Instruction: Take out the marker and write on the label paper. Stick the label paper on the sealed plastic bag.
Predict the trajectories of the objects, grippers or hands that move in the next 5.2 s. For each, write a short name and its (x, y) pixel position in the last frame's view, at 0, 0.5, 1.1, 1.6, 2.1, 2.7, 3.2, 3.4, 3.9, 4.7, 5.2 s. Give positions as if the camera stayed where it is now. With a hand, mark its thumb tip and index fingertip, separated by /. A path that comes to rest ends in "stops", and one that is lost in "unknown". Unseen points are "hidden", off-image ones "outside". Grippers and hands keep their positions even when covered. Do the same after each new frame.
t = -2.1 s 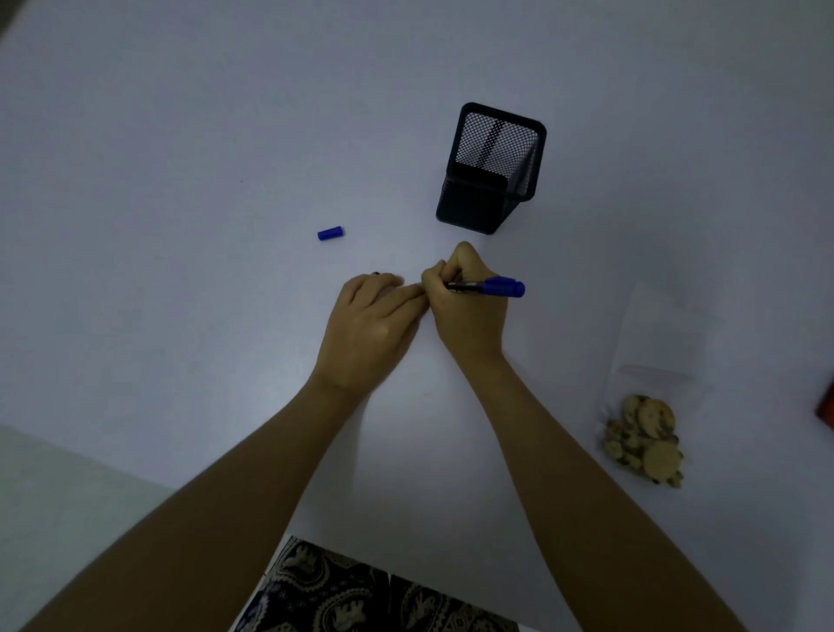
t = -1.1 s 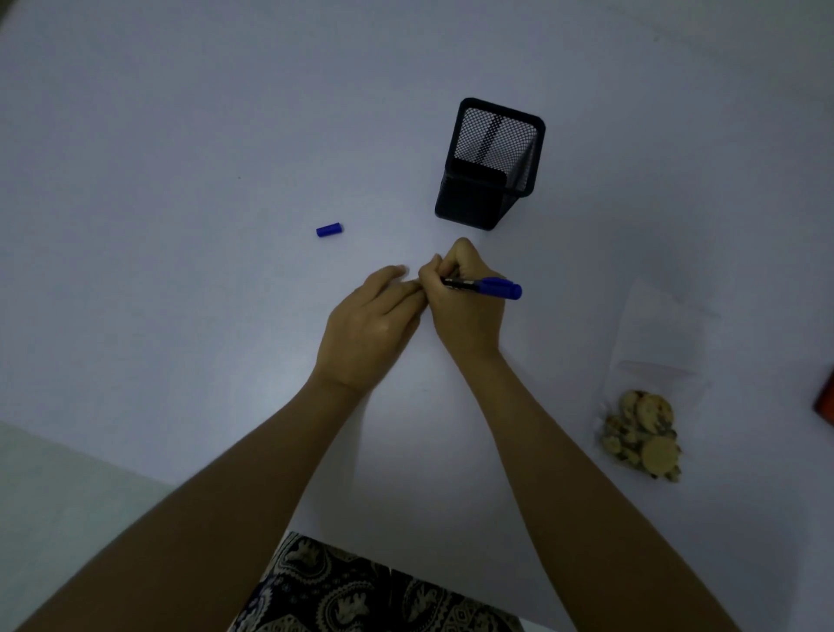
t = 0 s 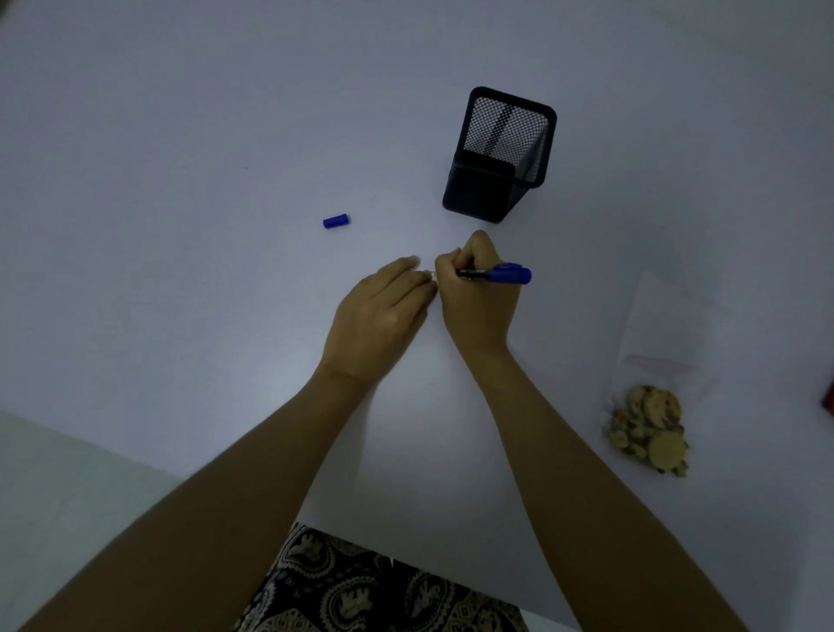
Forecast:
blue marker pen: (490, 274) (499, 270) (541, 255) (455, 244) (446, 237) (462, 154) (433, 69) (421, 21) outside (636, 37) (538, 131)
small blue marker cap: (336, 222) (336, 222) (336, 222) (334, 223) (337, 229) (319, 162) (253, 62) (232, 19) outside (560, 29) hidden
small white label sticker: (433, 275) (436, 276) (448, 287) stops
left hand: (423, 300)/(425, 279) (428, 295)/(428, 282) (427, 303)/(427, 292) (333, 223)/(323, 192) (337, 228)/(335, 234) (315, 166)/(329, 158) (238, 73)/(275, 41) (208, 18)/outside outside (480, 25)/outside (470, 108)/(471, 81)
right hand: (451, 258)/(461, 272) (464, 258)/(470, 270) (478, 251)/(489, 265) (391, 221)/(418, 248) (387, 223)/(380, 233) (369, 159)/(360, 151) (307, 55)/(277, 49) outside outside outside/(641, 16) (543, 111)/(560, 99)

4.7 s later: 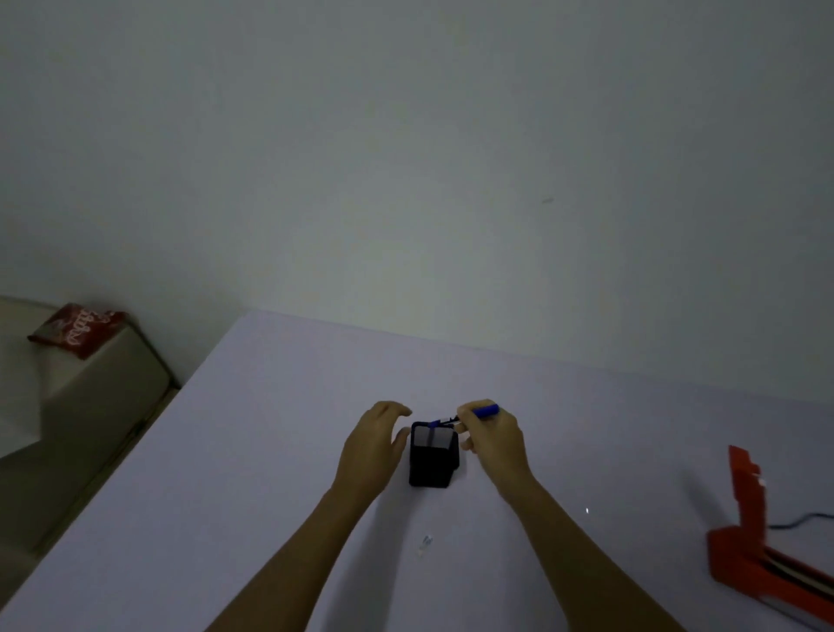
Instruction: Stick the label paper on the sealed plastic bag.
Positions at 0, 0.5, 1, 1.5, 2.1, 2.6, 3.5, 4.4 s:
blue marker pen: (465, 417) (448, 439) (439, 460) stops
small white label sticker: (425, 545) (425, 545) (425, 545) (425, 542) (430, 541) (432, 556) (412, 424) (413, 414)
left hand: (406, 425)/(409, 410) (411, 441)/(410, 426) (403, 501)/(412, 493) (431, 540)/(430, 523) (426, 540)/(429, 532) (430, 535)/(429, 538) (426, 458)/(423, 434) (414, 452)/(412, 424)
right hand: (464, 411)/(461, 416) (446, 436)/(452, 427) (437, 525)/(456, 531) (418, 550)/(445, 557) (420, 554)/(448, 558) (433, 564)/(449, 550) (435, 429)/(418, 435) (436, 429)/(415, 426)

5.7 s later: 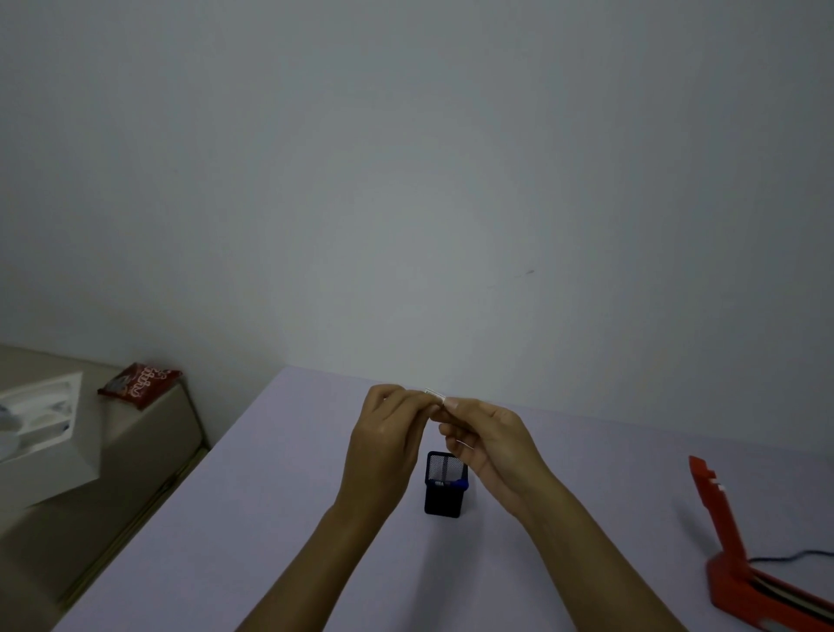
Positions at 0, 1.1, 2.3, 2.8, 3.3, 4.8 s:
small white label sticker: (440, 399) (434, 414) (452, 453) (493, 483) (585, 503) (594, 584)
white label backing paper: hidden (447, 427) (442, 578) stops
left hand: (424, 417)/(431, 398) (415, 428)/(429, 412) (440, 458)/(443, 458) (477, 480)/(481, 478) (567, 495)/(571, 505) (588, 595)/(583, 584)
right hand: (449, 403)/(436, 406) (451, 434)/(445, 428) (467, 529)/(463, 536) (500, 467)/(497, 475) (599, 493)/(590, 500) (599, 578)/(615, 588)

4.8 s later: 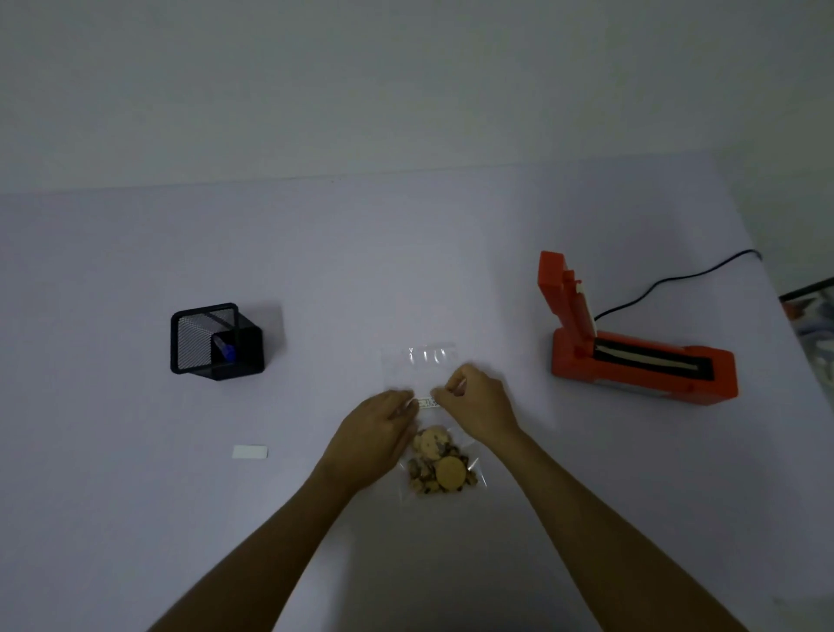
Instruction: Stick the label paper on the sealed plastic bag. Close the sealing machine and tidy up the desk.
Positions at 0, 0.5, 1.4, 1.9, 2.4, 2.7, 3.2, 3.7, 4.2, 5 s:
small white label sticker: (425, 401) (427, 404) (428, 404) (428, 404) (380, 281) (375, 276) stops
clear plastic bag of wooden discs: (435, 431) (435, 431) (435, 431) (433, 432) (385, 308) (379, 302) stops
red heat sealing machine: (642, 366) (642, 366) (642, 366) (642, 366) (642, 366) (642, 366) (642, 366) (630, 360) (612, 328) (567, 280)
left hand: (414, 422)/(414, 403) (410, 427)/(414, 402) (406, 437)/(411, 404) (387, 438)/(379, 418) (341, 310)/(340, 303) (339, 303)/(333, 296) (457, 357)/(449, 332) (575, 360)/(555, 316) (579, 332)/(568, 291) (560, 308)/(561, 256)
right hand: (432, 392)/(449, 394) (439, 397)/(457, 390) (453, 398)/(461, 386) (467, 432)/(465, 430) (412, 303)/(410, 304) (406, 294)/(415, 293) (544, 413)/(556, 400) (717, 406)/(733, 354) (681, 364)/(692, 313) (636, 301)/(646, 254)

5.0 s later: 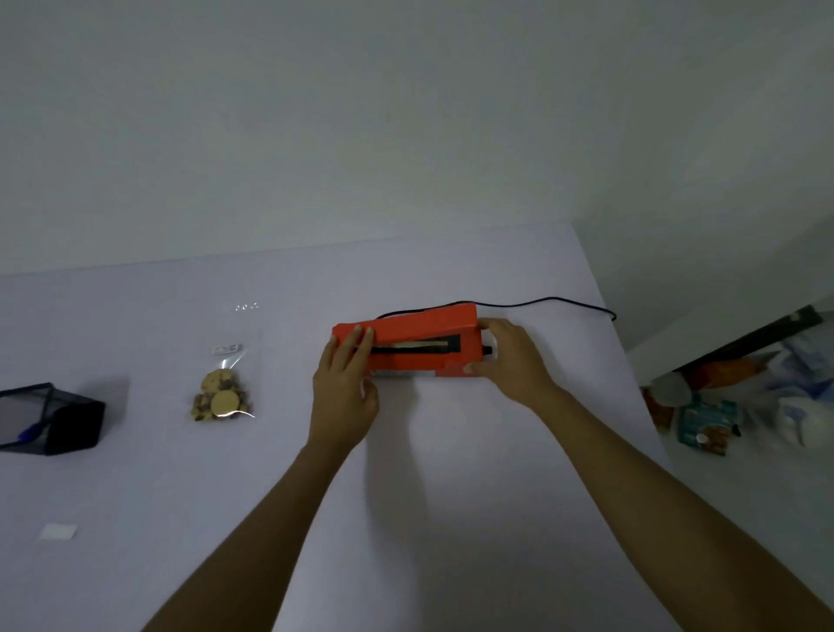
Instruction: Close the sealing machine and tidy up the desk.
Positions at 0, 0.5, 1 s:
red heat sealing machine: (410, 349) (389, 308) (389, 307)
left hand: (364, 381)/(365, 331) (345, 334)/(346, 290) (338, 340)/(335, 289)
right hand: (462, 371)/(475, 324) (437, 327)/(447, 282) (434, 362)/(462, 322)

